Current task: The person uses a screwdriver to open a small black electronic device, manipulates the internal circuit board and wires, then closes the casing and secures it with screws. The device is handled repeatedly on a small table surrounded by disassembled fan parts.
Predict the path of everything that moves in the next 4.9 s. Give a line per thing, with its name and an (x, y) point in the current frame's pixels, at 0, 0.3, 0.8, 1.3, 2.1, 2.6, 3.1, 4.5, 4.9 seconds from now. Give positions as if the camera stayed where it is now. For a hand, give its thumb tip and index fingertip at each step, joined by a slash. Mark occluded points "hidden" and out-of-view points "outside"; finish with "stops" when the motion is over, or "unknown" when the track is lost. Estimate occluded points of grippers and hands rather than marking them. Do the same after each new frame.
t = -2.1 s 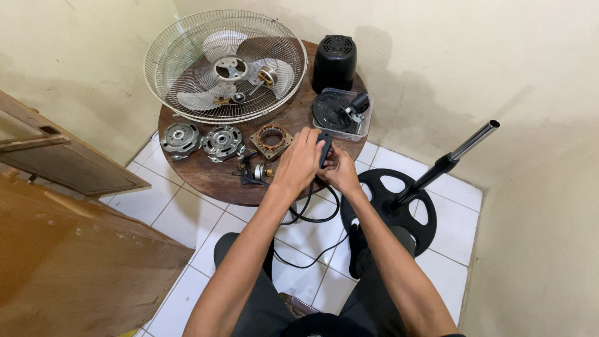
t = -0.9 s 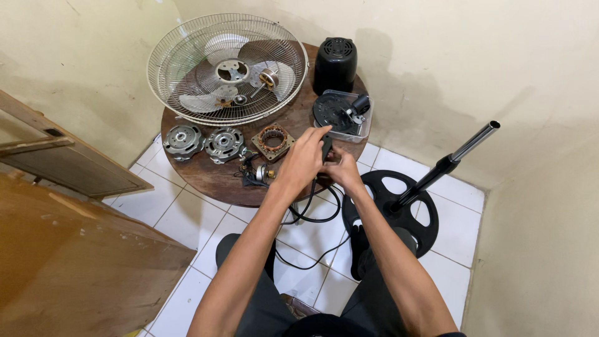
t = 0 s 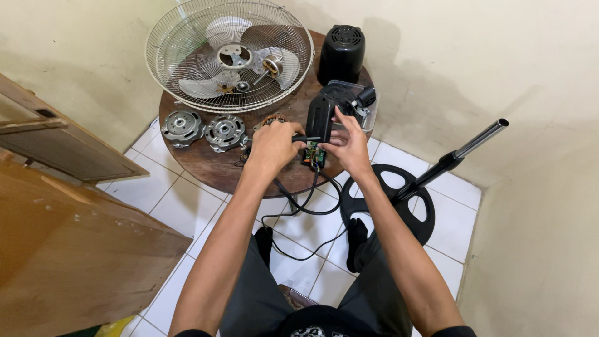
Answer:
black plastic casing cover: (320, 119) (326, 114) (306, 120) (302, 121) (279, 122) stops
black-handled screwdriver: (303, 139) (295, 132) (288, 129) (283, 156) (261, 123) (260, 126) (248, 119) (300, 162) (292, 160)
left hand: (306, 147)/(301, 135) (291, 142)/(289, 131) (318, 146)/(290, 123) (290, 130)/(301, 141) (275, 130)/(264, 117) (274, 139)/(264, 112) (271, 130)/(253, 110) (305, 170)/(306, 158) (298, 169)/(300, 154)
right hand: (322, 145)/(334, 107) (323, 143)/(342, 107) (312, 147)/(326, 109) (305, 154)/(320, 109) (298, 137)/(297, 114) (324, 152)/(330, 131) (324, 172)/(332, 130) (321, 156)/(319, 158) (322, 162)/(316, 159)

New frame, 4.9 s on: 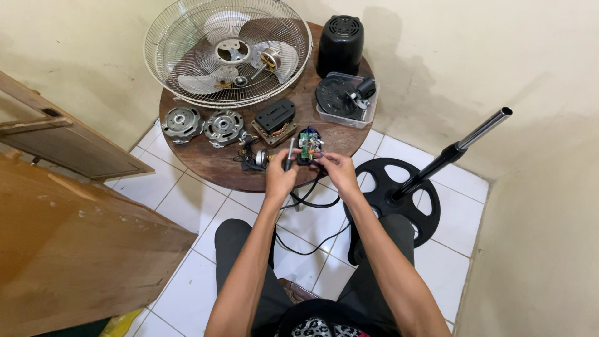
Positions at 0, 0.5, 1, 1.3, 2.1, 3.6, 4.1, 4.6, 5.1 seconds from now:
left hand: (296, 165)/(298, 150) (312, 156)/(309, 159) (307, 158)/(303, 147) (307, 159)/(302, 146) (310, 161)/(310, 147) (304, 153)/(306, 150) (304, 153)/(303, 151) (302, 153)/(300, 150) (302, 158)/(302, 149)
right hand: (320, 158)/(315, 155) (318, 160)/(319, 148) (322, 162)/(324, 154) (322, 164)/(322, 155) (319, 164)/(319, 159) (329, 170)/(326, 157) (334, 167)/(329, 154) (315, 168)/(321, 156) (310, 163)/(315, 146)

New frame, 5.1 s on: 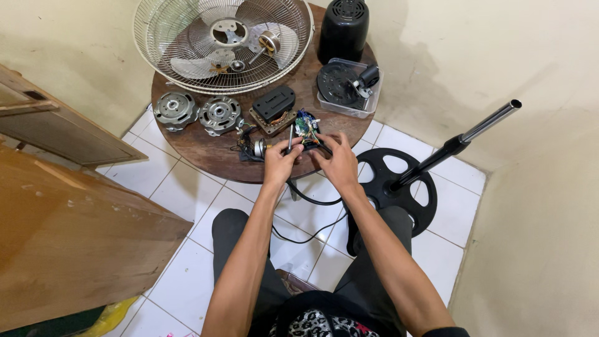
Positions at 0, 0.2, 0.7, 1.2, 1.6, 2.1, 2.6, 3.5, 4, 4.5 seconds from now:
black device with circuit board and cord: (307, 129) (307, 128) (312, 126) (313, 124) (313, 126) (314, 130) (316, 128) (311, 131) (317, 135) (318, 136)
black-handled screwdriver: (289, 141) (292, 144) (287, 148) (296, 146) (309, 143) (290, 146) (304, 149) (288, 138) (291, 140) (294, 143)
left hand: (303, 147)/(302, 138) (303, 149)/(300, 144) (299, 154)/(297, 145) (301, 150)/(298, 140) (301, 156)/(302, 146) (303, 151)/(290, 139) (301, 156)/(302, 144) (301, 148)/(298, 129) (308, 152)/(304, 133) (314, 156)/(302, 131)
right hand: (312, 153)/(317, 135) (313, 148)/(319, 140) (313, 146)/(321, 142) (313, 146)/(320, 142) (313, 148)/(319, 143) (313, 149)/(320, 146) (319, 149)/(324, 134) (327, 154)/(328, 141) (331, 151)/(332, 148) (330, 153)/(332, 149)

